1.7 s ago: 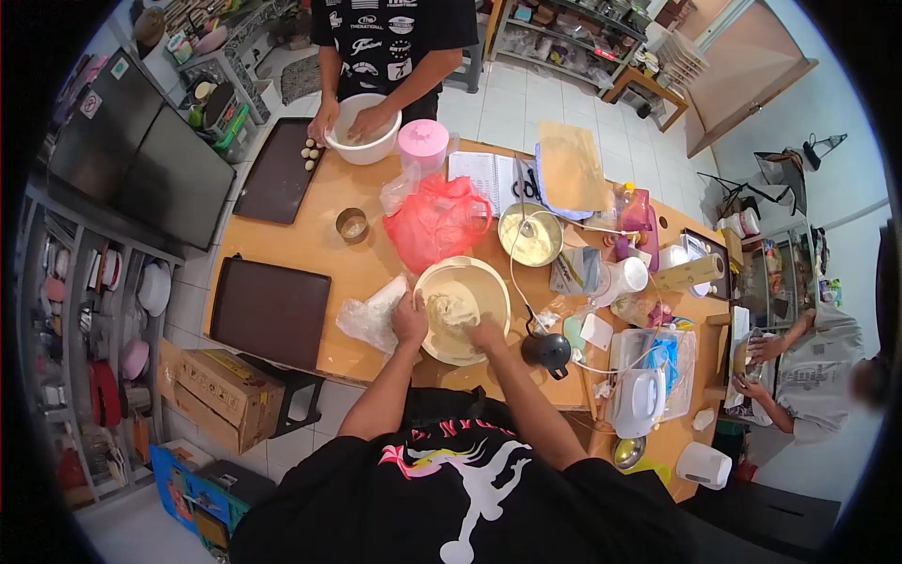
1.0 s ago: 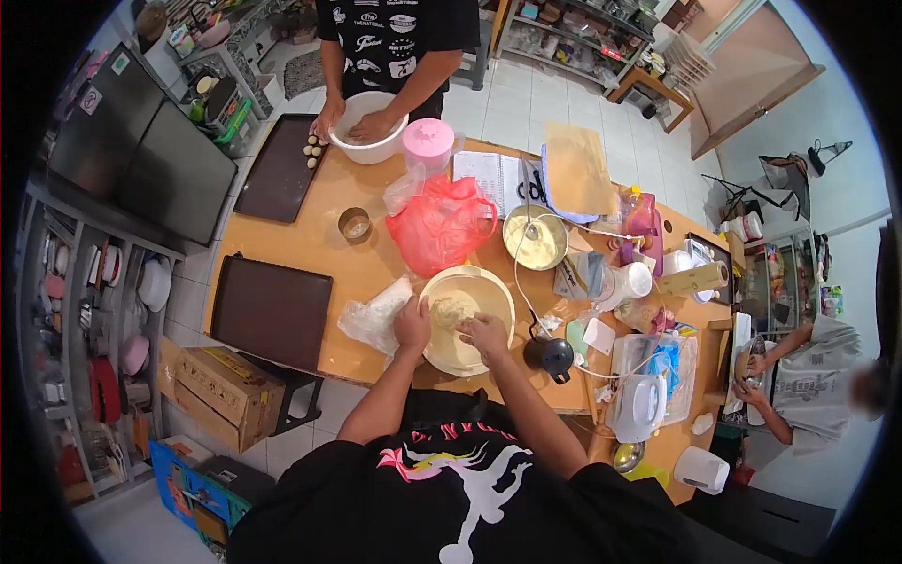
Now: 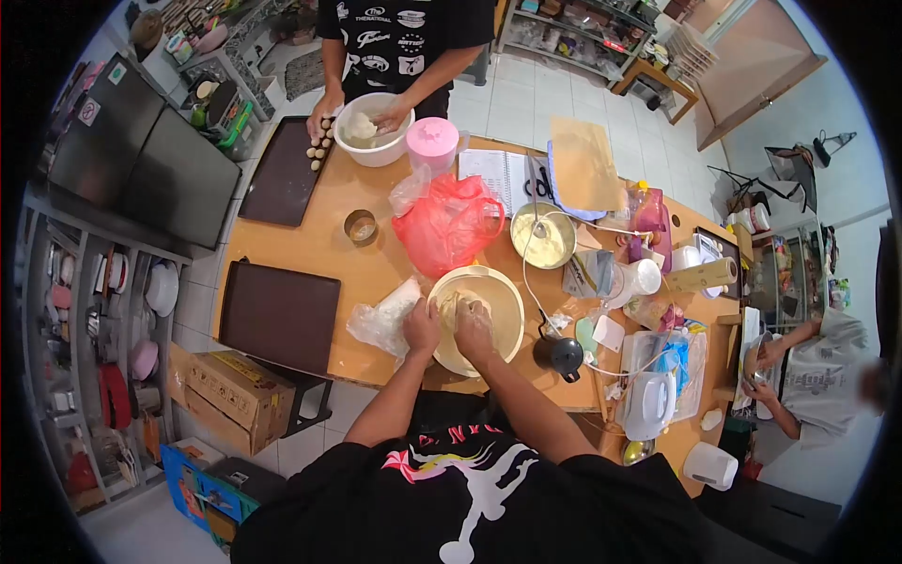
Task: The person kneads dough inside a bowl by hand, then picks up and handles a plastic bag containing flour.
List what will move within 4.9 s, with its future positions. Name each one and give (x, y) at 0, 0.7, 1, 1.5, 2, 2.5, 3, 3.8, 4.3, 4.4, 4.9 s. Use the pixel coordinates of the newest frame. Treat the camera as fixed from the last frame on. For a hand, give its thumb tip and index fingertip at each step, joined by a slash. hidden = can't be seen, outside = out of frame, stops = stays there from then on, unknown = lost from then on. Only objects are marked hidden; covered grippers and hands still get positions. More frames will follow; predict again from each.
pale dough lump: (462, 310) (460, 311) (461, 313) (456, 319) (455, 315) (454, 311) (454, 311) (464, 352) (455, 325) (459, 318) (465, 324)
right hand: (461, 316)/(463, 306) (452, 316)/(453, 304) (486, 308)/(488, 307) (453, 322)/(456, 318) (444, 322)/(457, 314) (450, 313)/(456, 316) (450, 298)/(460, 302) (482, 362)/(484, 359) (452, 320)/(460, 318) (454, 311)/(463, 310) (493, 308)/(489, 307)

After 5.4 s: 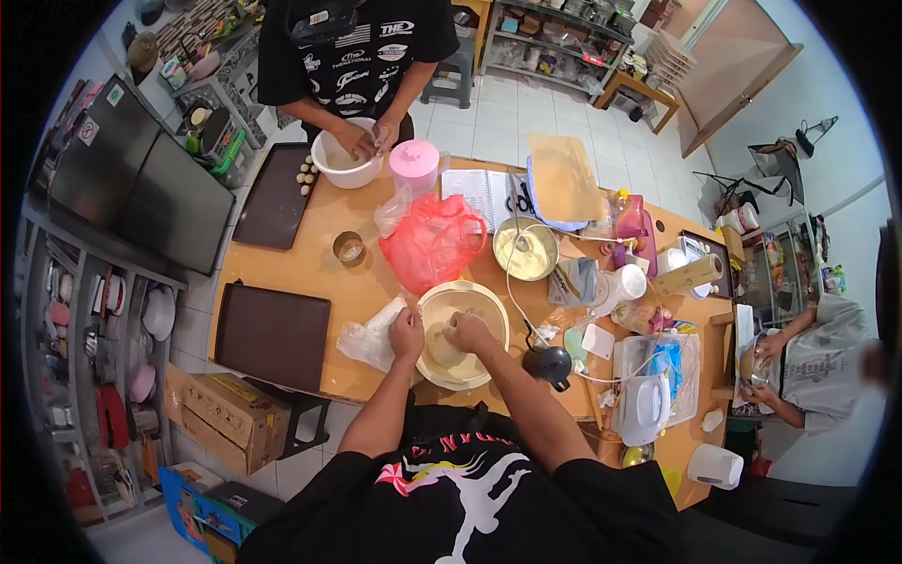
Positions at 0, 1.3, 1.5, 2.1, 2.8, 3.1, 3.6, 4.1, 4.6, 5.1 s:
right hand: (447, 332)/(456, 325) (454, 367)/(458, 363) (452, 359)/(454, 356) (446, 345)/(446, 351) (437, 334)/(443, 327) (450, 362)/(450, 354) (446, 355)/(452, 355) (450, 316)/(450, 324) (454, 340)/(448, 347) (431, 330)/(432, 340)

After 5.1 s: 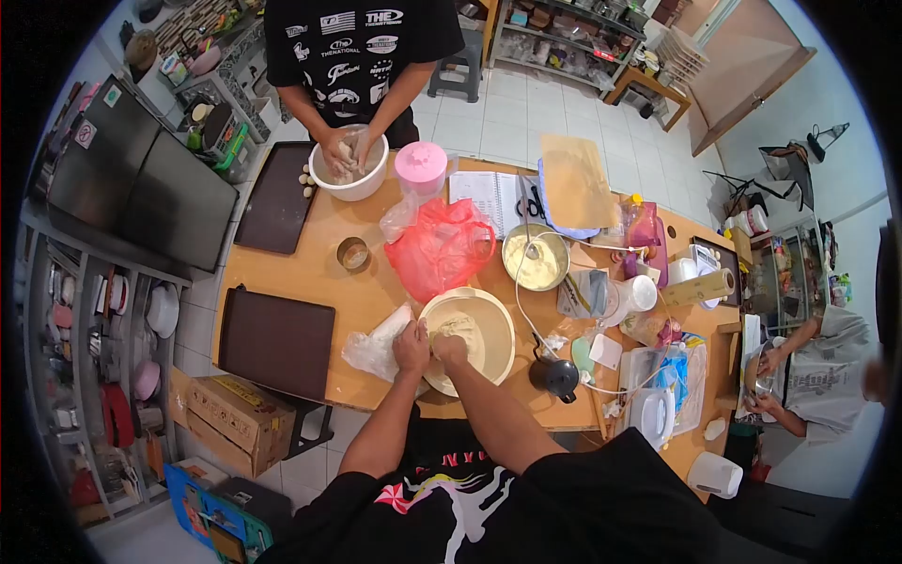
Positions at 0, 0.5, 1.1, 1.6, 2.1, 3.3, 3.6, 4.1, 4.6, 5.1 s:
pale dough lump: (455, 336) (455, 335) (456, 341) (458, 345) (452, 340) (456, 343) (453, 350) (448, 368) (445, 363) (450, 360)
right hand: (438, 339)/(438, 349) (465, 317)/(439, 322) (463, 322)/(435, 326) (480, 327)/(440, 335) (454, 315)/(441, 325) (458, 321)/(474, 317) (451, 345)/(461, 332) (457, 375)/(458, 375) (449, 380)/(451, 376) (435, 348)/(434, 342)

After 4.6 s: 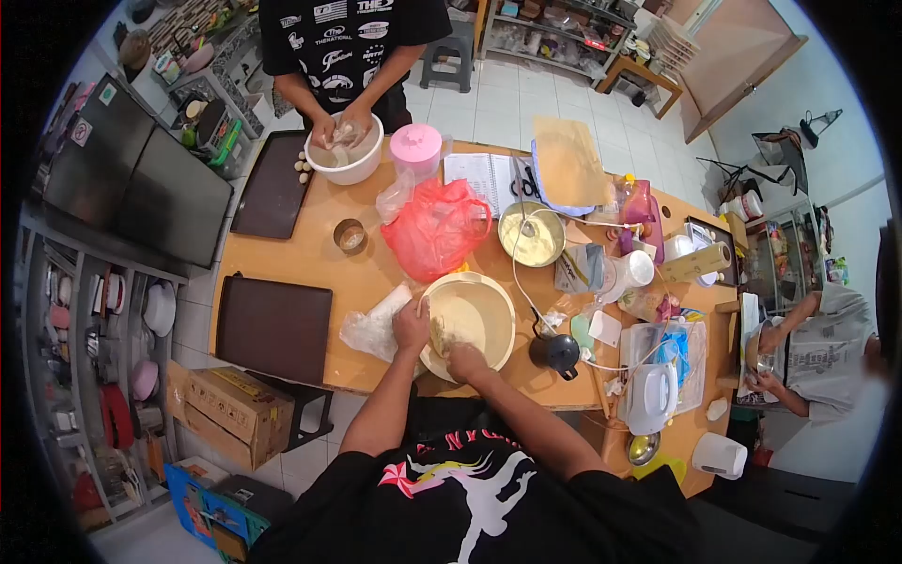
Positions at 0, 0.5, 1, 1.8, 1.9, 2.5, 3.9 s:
pale dough lump: (444, 341) (449, 338) (461, 355) (455, 327) stops
right hand: (449, 358)/(451, 355) (434, 326)/(432, 321) (473, 367)/(476, 361) (459, 310)/(454, 310) (479, 305)/(474, 299) (459, 322)/(474, 323) (457, 347)/(452, 313)

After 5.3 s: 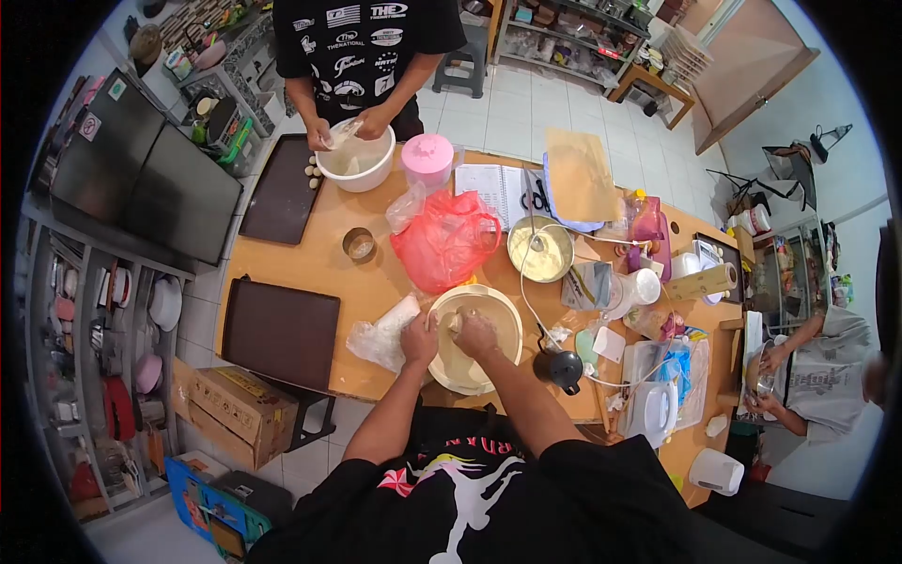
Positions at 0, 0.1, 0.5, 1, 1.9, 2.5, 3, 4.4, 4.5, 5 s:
pale dough lump: (457, 327) (457, 327) (461, 326) (464, 333) (466, 331) (464, 332) (458, 323) (481, 313) (492, 302) (458, 329)
right hand: (451, 331)/(461, 313) (451, 328)/(463, 312) (452, 327)/(465, 317) (454, 340)/(467, 314) (455, 338)/(458, 312) (451, 343)/(468, 315) (450, 328)/(463, 305) (468, 329)/(487, 290) (476, 320)/(506, 285) (473, 330)/(477, 330)

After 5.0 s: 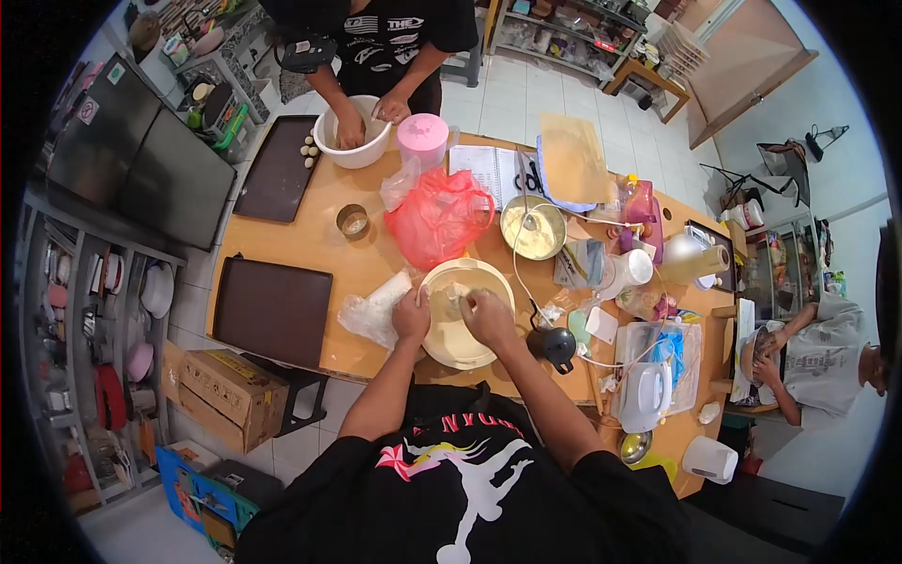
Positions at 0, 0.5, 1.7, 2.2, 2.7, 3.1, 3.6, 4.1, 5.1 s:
pale dough lump: (451, 302) (448, 312) (453, 310) (446, 314) (444, 319) (446, 316) (445, 334) (444, 332) (447, 317)
right hand: (466, 302)/(470, 303) (439, 309)/(441, 323) (469, 304)/(477, 303) (445, 336)/(447, 337) (438, 332)/(433, 337) (447, 290)/(450, 293) (456, 343)/(459, 339) (441, 336)/(444, 335) (447, 296)/(442, 307)

